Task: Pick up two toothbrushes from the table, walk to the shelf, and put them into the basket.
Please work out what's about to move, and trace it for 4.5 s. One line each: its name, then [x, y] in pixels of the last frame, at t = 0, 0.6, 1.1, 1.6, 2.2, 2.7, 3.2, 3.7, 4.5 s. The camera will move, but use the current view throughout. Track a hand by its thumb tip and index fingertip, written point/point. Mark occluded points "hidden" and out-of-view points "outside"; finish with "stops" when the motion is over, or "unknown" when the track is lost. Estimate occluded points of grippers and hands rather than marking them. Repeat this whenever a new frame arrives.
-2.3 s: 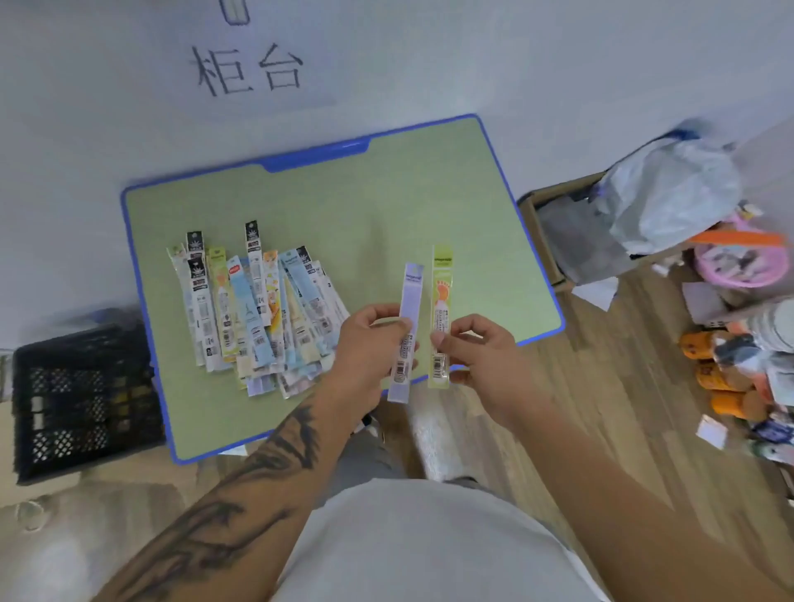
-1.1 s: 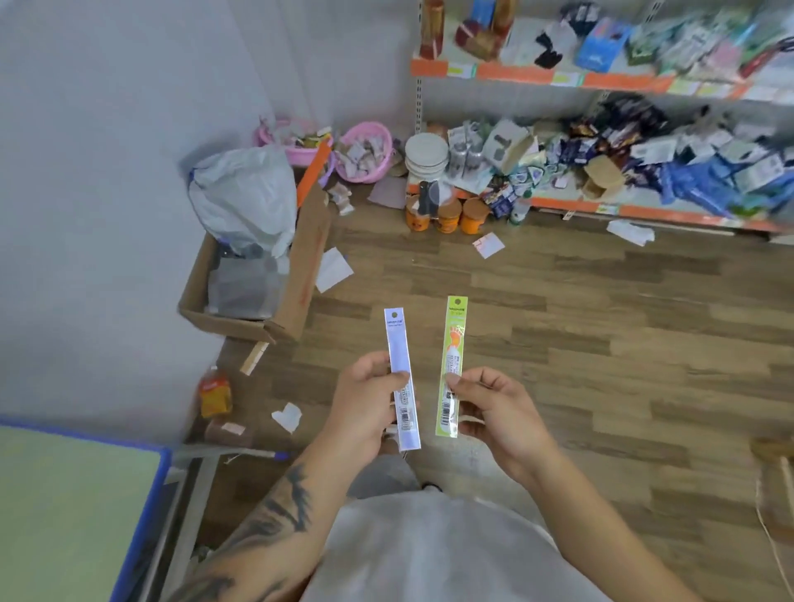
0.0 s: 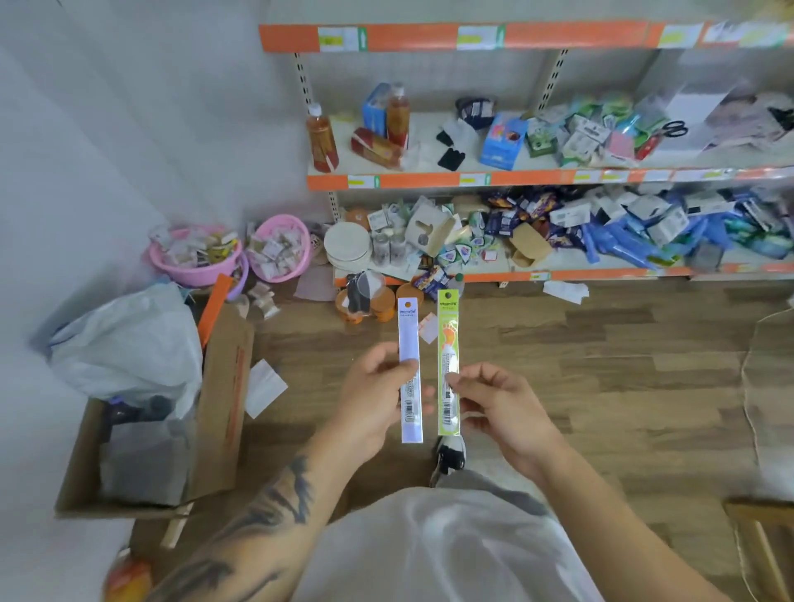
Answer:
lavender toothbrush packet: [411, 370] [449, 261] [422, 133] [408, 60] outside outside outside outside outside
green and orange toothbrush packet: [449, 362] [482, 247] [453, 123] [437, 42] outside outside outside outside hidden
left hand: [416, 366]/[419, 354] [451, 259]/[455, 247] [424, 126]/[427, 125] [418, 53]/[421, 49] outside outside outside outside outside
right hand: [445, 379]/[450, 387] [484, 254]/[486, 261] [455, 126]/[457, 129] [438, 48]/[443, 47] outside outside outside outside outside

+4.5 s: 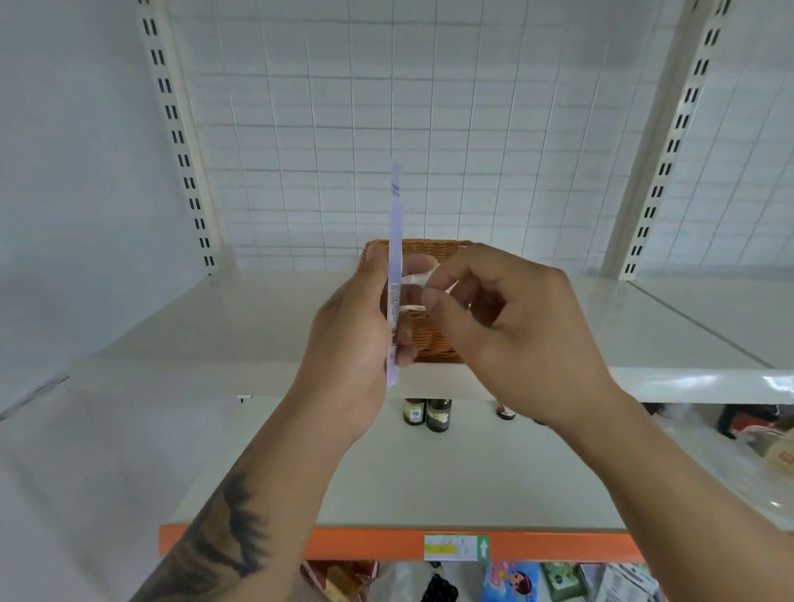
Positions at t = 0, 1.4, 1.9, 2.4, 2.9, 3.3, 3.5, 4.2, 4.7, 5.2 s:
lavender toothbrush packet: [395, 276] [387, 284] [397, 298] hidden hidden hidden hidden hidden hidden hidden
left hand: [384, 254]/[435, 272] [334, 386]/[330, 361] [270, 597]/[269, 527] unknown
right hand: [434, 296]/[434, 301] [393, 263]/[389, 265] [370, 559]/[373, 480] unknown

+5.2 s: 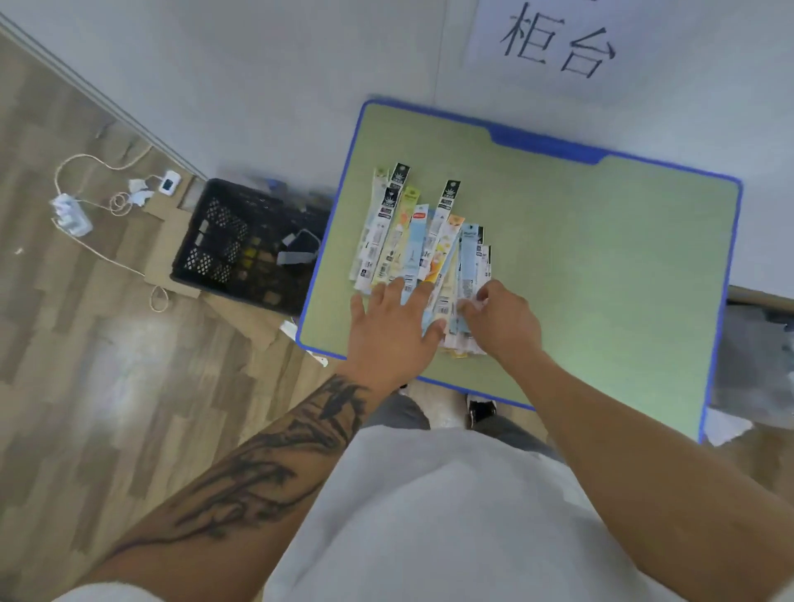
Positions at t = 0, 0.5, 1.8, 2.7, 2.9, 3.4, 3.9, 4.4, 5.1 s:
light blue toothbrush packet: [466, 276] [494, 282] [445, 309] [711, 583] outside outside outside outside outside
black-topped white toothbrush packet: [478, 276] [478, 276] [491, 295] outside outside outside outside outside outside
left hand: [440, 317]/[425, 276] [437, 294]/[436, 262] [447, 308]/[447, 309] outside outside outside outside outside outside
right hand: [462, 301]/[479, 306] [480, 302]/[490, 319] [478, 315]/[484, 327] outside outside outside outside outside outside

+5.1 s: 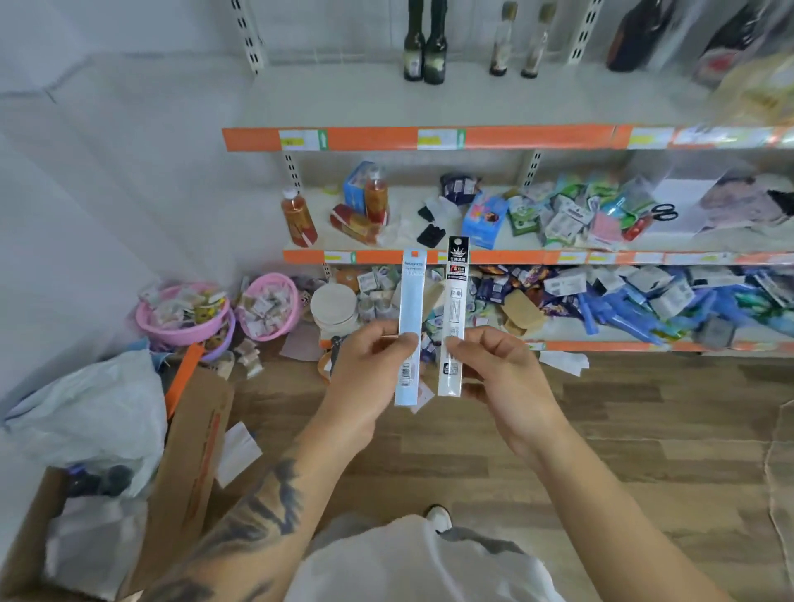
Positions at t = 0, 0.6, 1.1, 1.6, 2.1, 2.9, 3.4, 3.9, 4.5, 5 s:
light blue toothbrush packet: [409, 326] [432, 56] outside outside outside outside outside outside outside outside
black-topped white toothbrush packet: [454, 317] [468, 84] outside outside outside outside stops
left hand: [410, 336]/[417, 331] [431, 78]/[438, 75] outside outside outside outside outside outside outside outside
right hand: [448, 338]/[446, 354] [464, 97]/[460, 110] outside outside outside outside outside outside outside outside

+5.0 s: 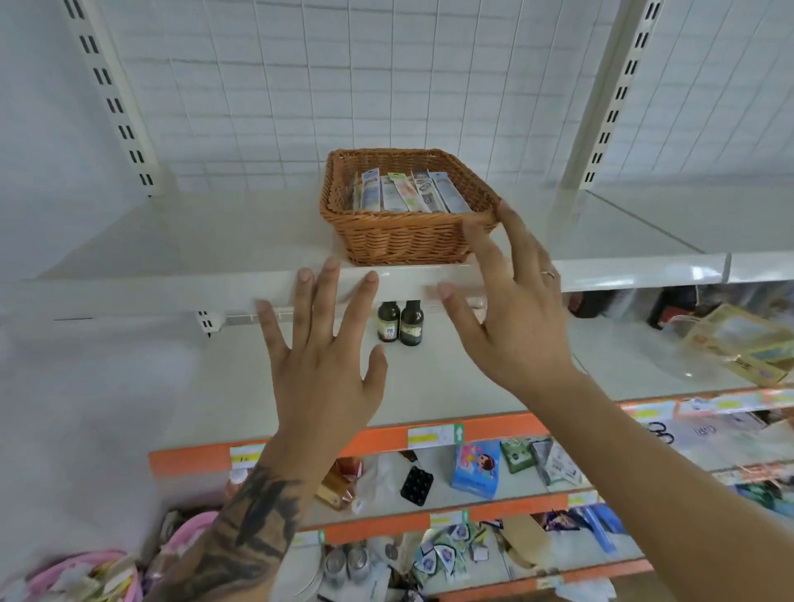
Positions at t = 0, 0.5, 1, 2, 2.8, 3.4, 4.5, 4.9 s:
left hand: [374, 344]/[363, 277] outside outside unknown
right hand: [450, 280]/[470, 228] outside/[442, 573] outside unknown

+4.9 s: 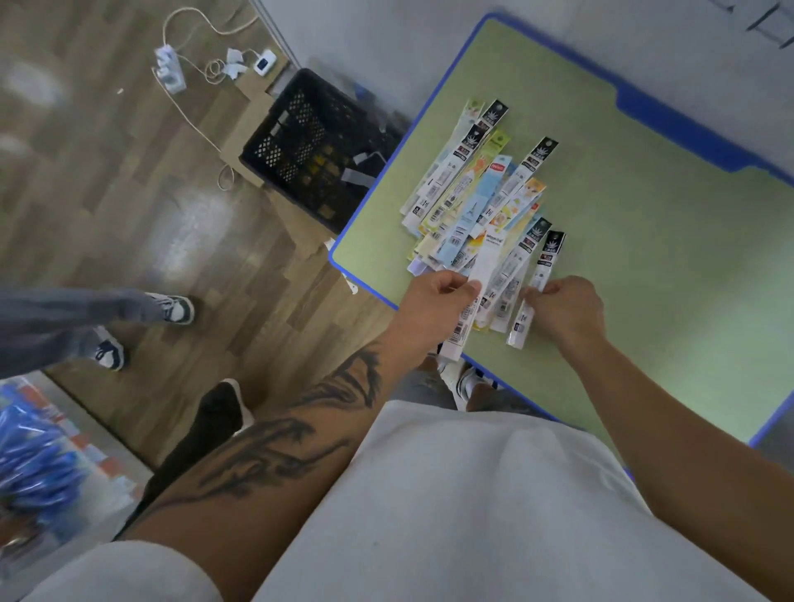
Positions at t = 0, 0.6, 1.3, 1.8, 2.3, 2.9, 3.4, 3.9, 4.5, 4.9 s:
plain white toothbrush packet: [473, 293] [480, 303] [488, 314] [637, 332] outside outside hidden outside outside outside
black-topped white toothbrush packet: [536, 289] [549, 299] [561, 297] [731, 368] outside hidden hidden hidden outside outside
black-topped white toothbrush packet: [533, 289] [546, 299] [541, 299] [541, 299] [541, 299] hidden hidden hidden hidden hidden
left hand: [475, 281]/[474, 294] [485, 291]/[482, 304] [496, 302]/[494, 318] [663, 342]/[681, 349] outside unknown
right hand: [525, 288]/[532, 303] [546, 295]/[553, 304] [564, 296]/[558, 311] [712, 377]/[722, 367] outside unknown

